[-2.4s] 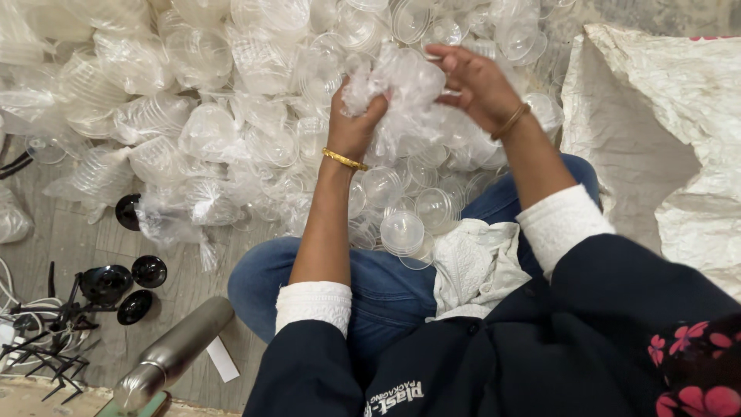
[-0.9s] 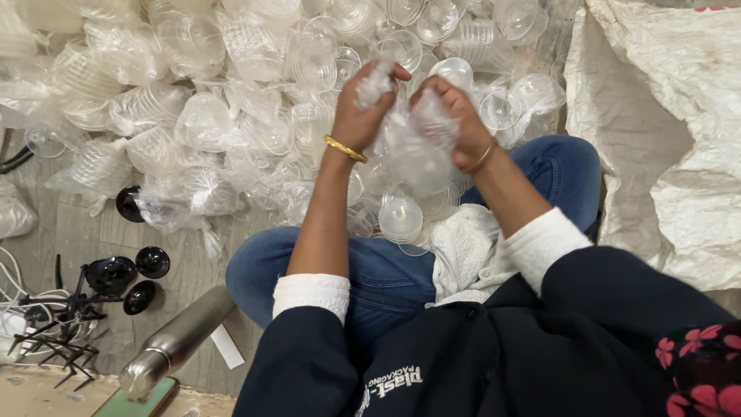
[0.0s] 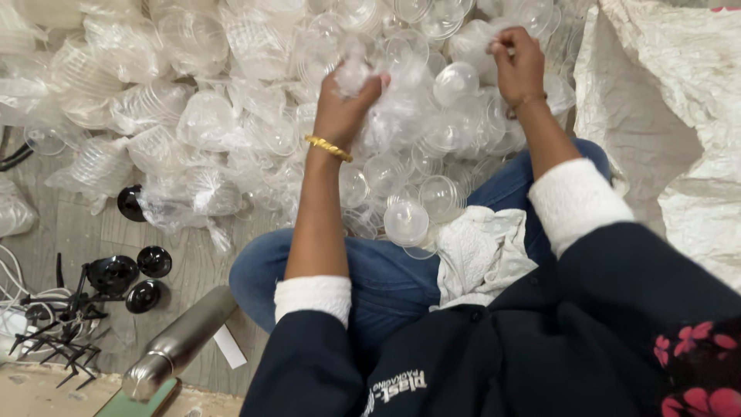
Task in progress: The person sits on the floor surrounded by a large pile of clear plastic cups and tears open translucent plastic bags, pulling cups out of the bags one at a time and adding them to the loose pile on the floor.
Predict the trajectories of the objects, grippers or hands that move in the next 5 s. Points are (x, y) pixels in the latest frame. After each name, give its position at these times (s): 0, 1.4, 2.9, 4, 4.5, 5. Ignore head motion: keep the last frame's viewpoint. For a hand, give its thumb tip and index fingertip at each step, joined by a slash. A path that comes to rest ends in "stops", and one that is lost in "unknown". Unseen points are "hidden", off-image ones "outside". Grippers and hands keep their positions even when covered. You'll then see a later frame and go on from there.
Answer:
wad of empty translucent bags: (359, 83) (418, 141) (342, 71) (392, 126) (407, 129) (374, 132)
translucent bag of cups: (478, 44) (421, 86) (381, 76) hidden hidden hidden
translucent bag of cups: hidden hidden (484, 118) (437, 109) (427, 118) (406, 110)
left hand: (380, 80)/(367, 68) (436, 109)/(411, 82) (359, 71)/(322, 44) (418, 139)/(404, 85) (416, 141)/(397, 104) (361, 92)/(355, 100)
right hand: (491, 38)/(493, 32) (458, 71)/(464, 70) (487, 87)/(493, 79) (474, 74)/(456, 85) (449, 125)/(462, 122) (454, 140)/(456, 97)

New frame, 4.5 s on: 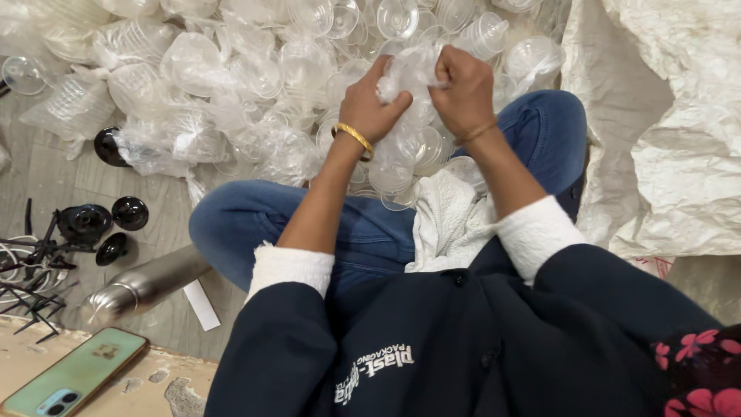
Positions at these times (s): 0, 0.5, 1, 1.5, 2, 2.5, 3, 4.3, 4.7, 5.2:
wad of empty translucent bags: (396, 87) (363, 90) (380, 86) (387, 114) (222, 44) (368, 89) (302, 150) (472, 61) (464, 97) (454, 92)
translucent bag of cups: (417, 75) (396, 68) (408, 70) (388, 154) (282, 63) hidden hidden hidden hidden hidden
translucent bag of cups: hidden hidden (282, 156) (282, 156) (282, 156) (282, 156) (276, 158) (424, 104) (399, 98) hidden
translucent bag of cups: hidden hidden (301, 32) (301, 32) (301, 32) (301, 32) (301, 32) (301, 32) (301, 32) (321, 7)
left hand: (404, 98)/(387, 62) (352, 42)/(346, 59) (388, 60)/(377, 60) (401, 98)/(386, 78) (235, 32)/(217, 20) (354, 75)/(346, 43) (263, 150)/(254, 160) (397, 103)/(404, 89) (379, 81)/(377, 67) (368, 57)/(366, 35)
right hand: (439, 85)/(451, 79) (443, 103)/(446, 56) (420, 95)/(421, 72) (409, 112)/(408, 78) (405, 78)/(403, 59) (339, 122)/(339, 60) (326, 137)/(302, 128) (444, 70)/(448, 62) (450, 90)/(449, 80) (437, 87)/(444, 79)

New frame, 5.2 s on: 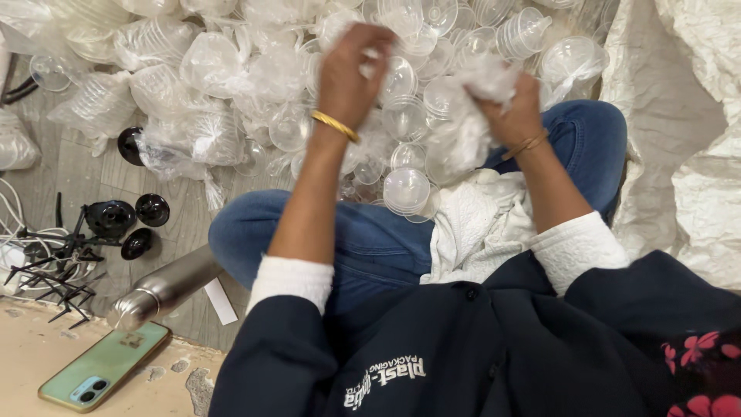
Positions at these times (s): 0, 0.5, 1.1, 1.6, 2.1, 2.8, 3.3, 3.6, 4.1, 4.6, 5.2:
wad of empty translucent bags: (480, 98) (499, 89) (496, 88) (458, 82) (459, 78) (476, 133) (467, 133) (463, 137) (438, 101) (464, 72) (523, 49)
translucent bag of cups: (345, 35) (362, 37) (349, 54) (422, 105) (414, 131) (411, 92) (405, 87) (402, 98) (430, 135) (449, 112) (458, 118)
left hand: (392, 63)/(391, 40) (325, 17)/(328, 0) (302, 47)/(313, 35) (398, 85)/(396, 55) (390, 69)/(396, 78) (359, 52)/(358, 54) (362, 40)/(364, 45) (365, 38)/(372, 57) (414, 69)/(405, 80) (447, 85)/(432, 98) (446, 116)/(428, 97)
right hand: (463, 93)/(471, 84) (481, 86)/(509, 64) (473, 83)/(485, 51) (453, 88)/(452, 64) (444, 85)/(446, 67) (463, 128)/(458, 88) (444, 134)/(443, 102) (440, 139)/(436, 107) (428, 115)/(445, 75) (448, 75)/(469, 54) (516, 41)/(524, 35)

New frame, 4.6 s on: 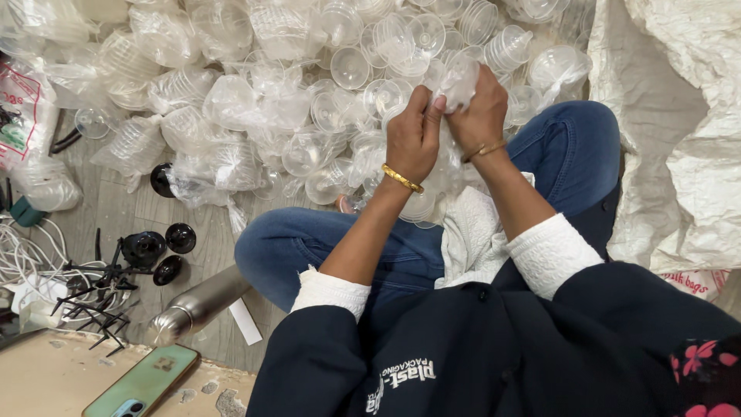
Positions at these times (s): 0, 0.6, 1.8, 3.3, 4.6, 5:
wad of empty translucent bags: (457, 87) (512, 62) (503, 134) (487, 108) (488, 135) (453, 106)
translucent bag of cups: (440, 116) (456, 123) hidden hidden hidden hidden
translucent bag of cups: hidden hidden (438, 126) (440, 137) (402, 127) (408, 77)
left hand: (441, 98)/(429, 111) (444, 127)/(426, 112) (416, 104)/(426, 93) (420, 105)/(437, 99) (415, 103)/(415, 90) (401, 64)/(394, 68)
right hand: (442, 91)/(459, 71) (504, 56)/(511, 49) (478, 103)/(465, 91) (471, 105)/(471, 93) (478, 93)/(472, 98) (445, 112)/(444, 81)

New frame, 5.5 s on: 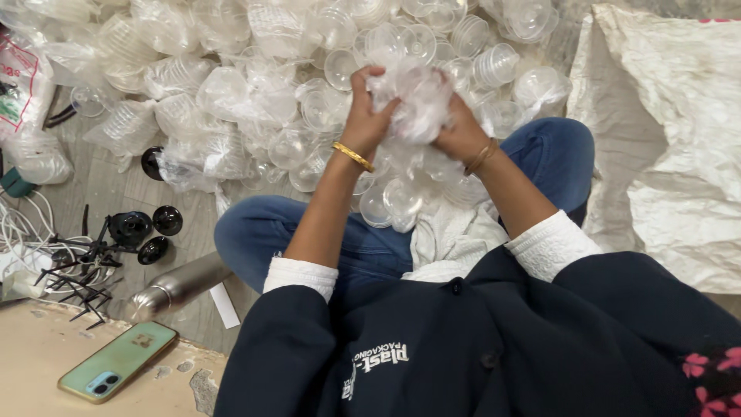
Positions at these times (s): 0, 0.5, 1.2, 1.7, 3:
wad of empty translucent bags: (423, 107) (464, 86) (408, 109) (369, 111) (444, 119)
translucent bag of cups: (276, 102) (275, 101) (340, 81) (336, 83) (375, 126)
left hand: (395, 98)/(381, 68) (315, 134)/(269, 117) (314, 80)/(319, 77) (363, 109)/(357, 92) (352, 109)/(352, 98)
right hand: (421, 114)/(422, 82) (446, 98)/(457, 70) (394, 121)/(404, 92) (364, 121)/(366, 83) (419, 103)/(415, 88)

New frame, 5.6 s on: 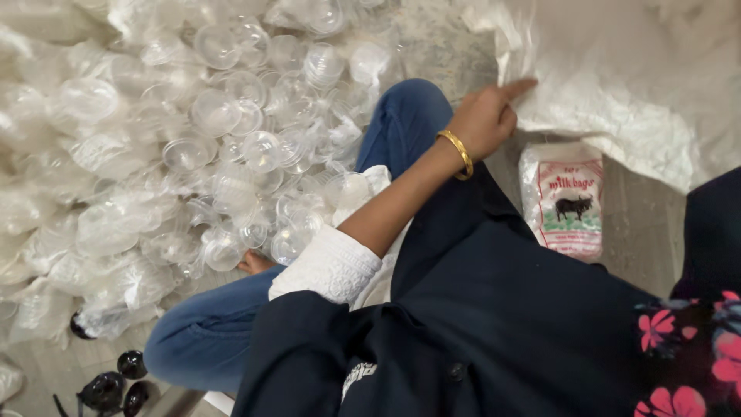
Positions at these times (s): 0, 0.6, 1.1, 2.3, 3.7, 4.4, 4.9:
translucent bag of cups: (370, 65) (370, 65) (370, 65) (306, 148) (271, 170) (307, 118) (365, 102)
large white woven sack: (625, 75) (524, 68) (533, 49) (498, 65) stops
left hand: (504, 112)/(528, 85) (370, 208)/(391, 191) (323, 122)/(329, 110) (308, 168)/(285, 135) (246, 168)/(245, 158) (259, 162)/(237, 145) (290, 200)/(288, 196)

